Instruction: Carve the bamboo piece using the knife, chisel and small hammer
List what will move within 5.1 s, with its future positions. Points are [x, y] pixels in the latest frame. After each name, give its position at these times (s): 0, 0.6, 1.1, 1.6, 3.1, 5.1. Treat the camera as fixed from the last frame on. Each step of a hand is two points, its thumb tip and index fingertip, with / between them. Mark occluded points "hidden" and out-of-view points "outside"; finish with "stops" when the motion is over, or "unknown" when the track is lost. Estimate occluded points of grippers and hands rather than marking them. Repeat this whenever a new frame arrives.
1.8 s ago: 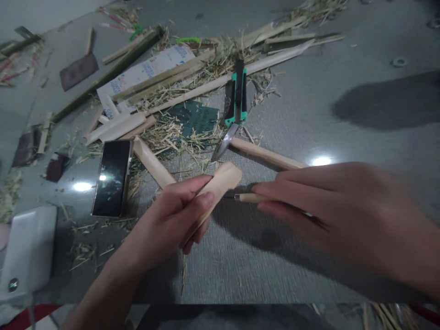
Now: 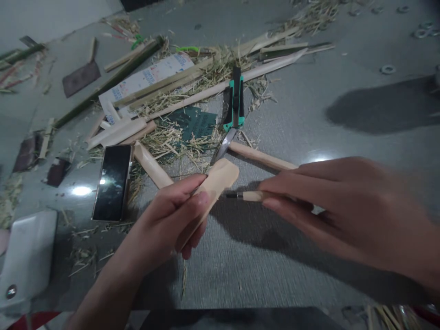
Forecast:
flat carved bamboo piece: [211, 194] [209, 190] [207, 189] [205, 185] [189, 179] [194, 199]
small wooden-handled chisel: [256, 196] [255, 198] [253, 198] [250, 197] [251, 192] [293, 185]
left hand: [209, 192]/[205, 214] [213, 186]/[218, 202] [213, 185]/[206, 209] [209, 182]/[204, 207] [203, 181]/[199, 196] [205, 198]/[204, 195]
right hand: [267, 200]/[262, 200] [260, 199]/[259, 208] [253, 203]/[255, 212] [249, 201]/[253, 213] [252, 196]/[256, 203] [270, 208]/[260, 212]

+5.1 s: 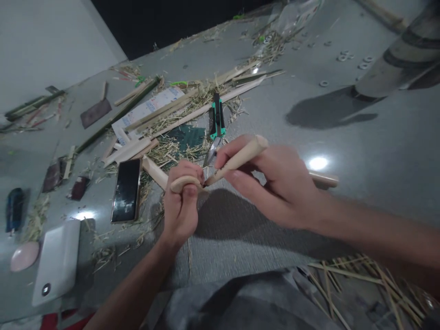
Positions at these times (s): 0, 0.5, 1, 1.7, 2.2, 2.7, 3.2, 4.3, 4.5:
flat carved bamboo piece: [190, 184] [190, 187] [191, 191] [191, 195] [195, 194] [199, 195] [187, 191] [193, 203] [193, 204]
small wooden-handled chisel: [237, 160] [225, 171] [224, 174] [250, 145] [234, 158] [227, 171] [223, 176] [224, 192] [225, 194]
left hand: [195, 178]/[198, 185] [184, 191]/[201, 187] [187, 181]/[199, 188] [191, 179]/[197, 179] [194, 173]/[204, 175] [199, 173]/[205, 173] [217, 187]/[208, 184] [229, 205]/[213, 191] [231, 210]/[214, 194]
right hand: [226, 174]/[225, 180] [217, 185]/[216, 186] [220, 188]/[217, 193] [250, 138]/[248, 142] [229, 166]/[223, 168] [219, 186]/[224, 190] [213, 192]/[218, 191] [219, 205]/[217, 199] [219, 206]/[214, 200]

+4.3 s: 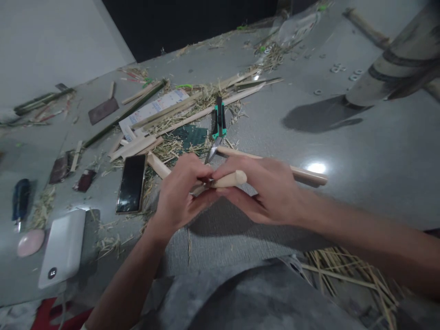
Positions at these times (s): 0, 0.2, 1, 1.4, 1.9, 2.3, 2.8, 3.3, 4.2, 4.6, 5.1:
flat carved bamboo piece: [197, 191] [197, 192] [192, 178] [194, 176] [194, 176] hidden hidden hidden hidden hidden hidden
small wooden-handled chisel: [225, 182] [226, 183] [220, 170] [221, 168] [222, 168] [220, 167] [222, 167] [220, 165] [217, 165] [217, 164] [212, 164]
small wooden-handled hammer: [296, 173] [296, 173] [296, 173] [296, 173] [296, 173] [296, 173] [258, 158] [273, 155] [330, 144] [327, 153] [386, 124]
left hand: [229, 193]/[215, 181] [230, 198]/[215, 184] [222, 183]/[210, 179] [220, 182]/[213, 176] [219, 181]/[213, 174] [219, 181]/[212, 179] [219, 180]/[213, 180] [217, 178]/[210, 181] [216, 176]/[207, 181] [215, 176]/[205, 181] [213, 176]/[203, 183]
right hand: [220, 191]/[218, 186] [220, 192]/[216, 187] [216, 178]/[216, 177] [217, 177]/[216, 175] [218, 178]/[216, 175] [218, 180]/[215, 173] [263, 162]/[269, 165] unknown

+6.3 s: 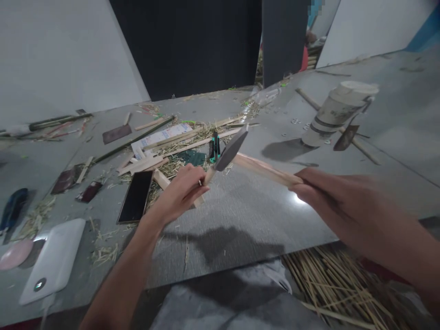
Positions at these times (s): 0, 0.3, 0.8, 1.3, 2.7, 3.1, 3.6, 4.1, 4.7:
small wooden-handled chisel: [208, 176] [207, 178] [208, 178] [209, 184] [206, 187] [207, 189] [211, 189] [203, 181] [200, 176]
small wooden-handled hammer: [263, 169] [262, 168] [260, 168] [275, 160] [279, 166] [257, 182] [277, 175] [260, 157] [177, 132]
left hand: [211, 187]/[200, 192] [210, 186]/[200, 191] [210, 187]/[199, 192] [209, 192]/[204, 196] [210, 191]/[204, 199] [211, 192]/[202, 201] [213, 193]/[203, 201] [209, 189]/[199, 194] [191, 189]/[196, 182]
right hand: [295, 186]/[314, 202] [294, 185]/[316, 202] [294, 185]/[320, 203] [296, 183]/[322, 204] [301, 192]/[318, 211] [300, 193]/[317, 211] [312, 192]/[323, 209] [267, 185]/[279, 196] [196, 182]/[200, 181]

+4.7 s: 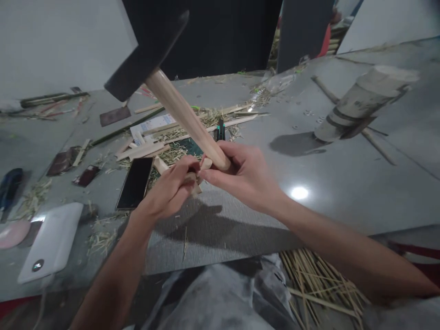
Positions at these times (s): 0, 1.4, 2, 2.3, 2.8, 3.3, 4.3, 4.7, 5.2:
flat carved bamboo piece: [195, 186] [194, 191] [191, 186] [197, 185] [199, 185] [198, 186] [196, 187] [202, 200] hidden
small wooden-handled chisel: [204, 166] [236, 156] [232, 162] [226, 166] [220, 165] [216, 168] [199, 174] [199, 178] [201, 178]
small wooden-handled hammer: [182, 112] [257, 121] [250, 122] [244, 113] [241, 93] [223, 92] [152, 121] [148, 132] [243, 112]
left hand: [194, 179]/[199, 172] [177, 160]/[187, 166] [189, 166]/[189, 169] [202, 172]/[200, 175] [208, 173]/[204, 177] [208, 173]/[205, 176] [214, 179]/[206, 174] [210, 185]/[205, 187] [207, 187]/[205, 192]
right hand: [201, 173]/[205, 171] [244, 130]/[257, 146] [237, 140]/[246, 150] [227, 153]/[232, 156] [221, 163]/[223, 163] [217, 168]/[220, 167] [200, 178]/[215, 180] [201, 189]/[213, 187] [272, 147]/[273, 173]

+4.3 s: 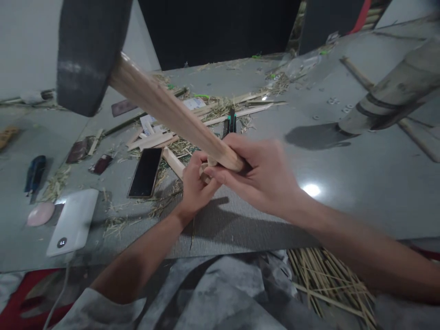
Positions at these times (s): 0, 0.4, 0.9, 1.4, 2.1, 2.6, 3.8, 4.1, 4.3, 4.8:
flat carved bamboo piece: [205, 179] [211, 192] hidden hidden hidden hidden hidden hidden hidden hidden
small wooden-handled hammer: [162, 105] [157, 117] [263, 93] [309, 124] [297, 133] [294, 142] [287, 156] [300, 138] [278, 167] [286, 157]
left hand: [224, 171]/[216, 166] [220, 177]/[214, 179] [218, 179]/[215, 184] [218, 182]/[215, 183] [218, 182]/[217, 182] [218, 183]/[217, 182] [219, 184]/[216, 184] stops
right hand: [210, 168]/[226, 171] [211, 180]/[225, 179] [296, 134]/[294, 165] [361, 169]/[380, 195] [353, 170]/[378, 196] [365, 180]/[369, 198] [359, 185]/[369, 204] [373, 187]/[379, 204] [351, 199]/[366, 212] [361, 186]/[370, 204]

